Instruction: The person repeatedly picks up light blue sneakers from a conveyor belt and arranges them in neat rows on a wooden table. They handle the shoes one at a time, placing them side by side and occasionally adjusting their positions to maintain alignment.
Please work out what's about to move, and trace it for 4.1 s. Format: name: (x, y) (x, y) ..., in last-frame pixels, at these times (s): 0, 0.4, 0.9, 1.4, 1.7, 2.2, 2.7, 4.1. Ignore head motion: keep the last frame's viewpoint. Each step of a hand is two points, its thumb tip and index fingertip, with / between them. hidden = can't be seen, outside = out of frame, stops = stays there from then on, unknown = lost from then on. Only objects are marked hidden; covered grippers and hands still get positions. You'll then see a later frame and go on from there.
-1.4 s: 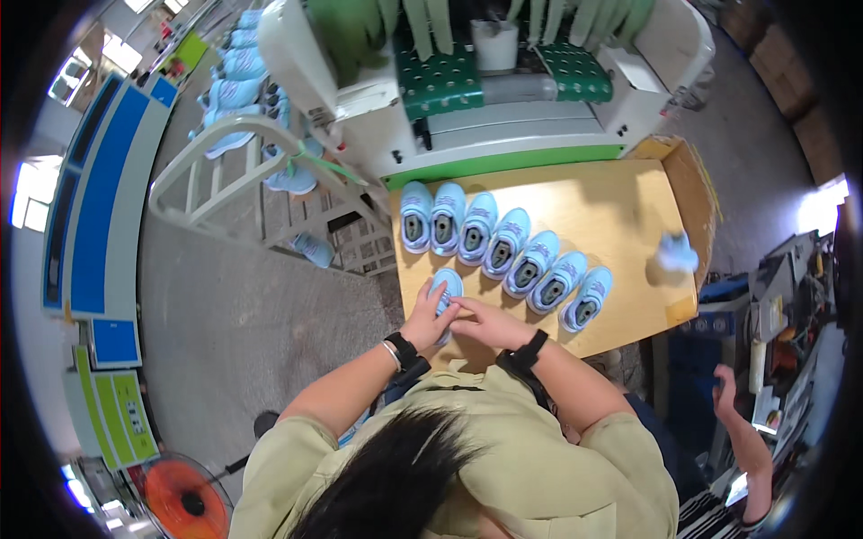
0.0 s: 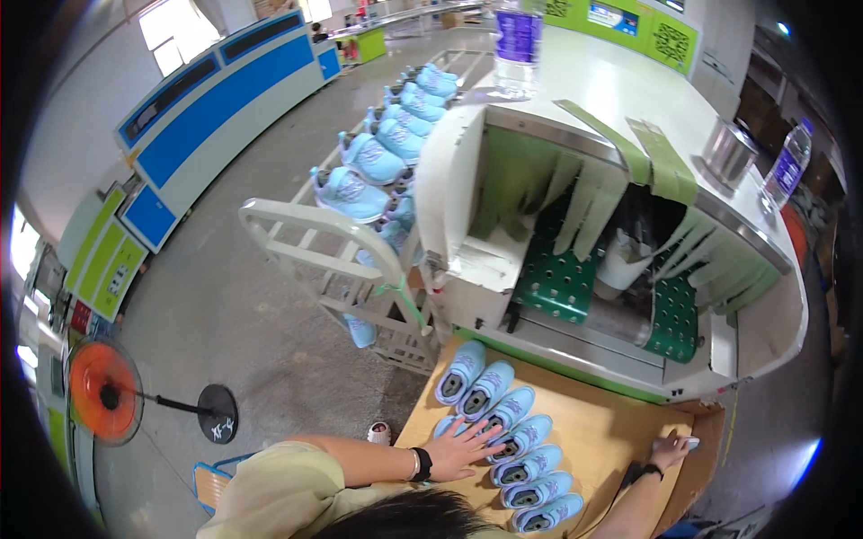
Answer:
light blue sneaker: (449, 431) (449, 435) (450, 440) (426, 450) (422, 447) (424, 456) stops
light blue sneaker: (688, 443) (645, 459) (507, 482) (453, 474) stops
light blue sneaker: hidden hidden hidden (564, 414) (564, 414) (577, 392) (550, 394) (575, 231)
left hand: (474, 472)/(503, 445) (473, 461)/(493, 429) (437, 453)/(447, 425) (425, 474)/(428, 436) (421, 466)/(422, 435) (459, 452)/(470, 428) (538, 410)/(551, 360) (454, 464)/(466, 446)
right hand: (669, 435)/(678, 432) (638, 469)/(660, 463) (491, 509)/(526, 475) (442, 489)/(478, 469) (457, 482)/(471, 467) (595, 395)/(595, 406) (526, 495)/(567, 488) (497, 485)/(534, 466)

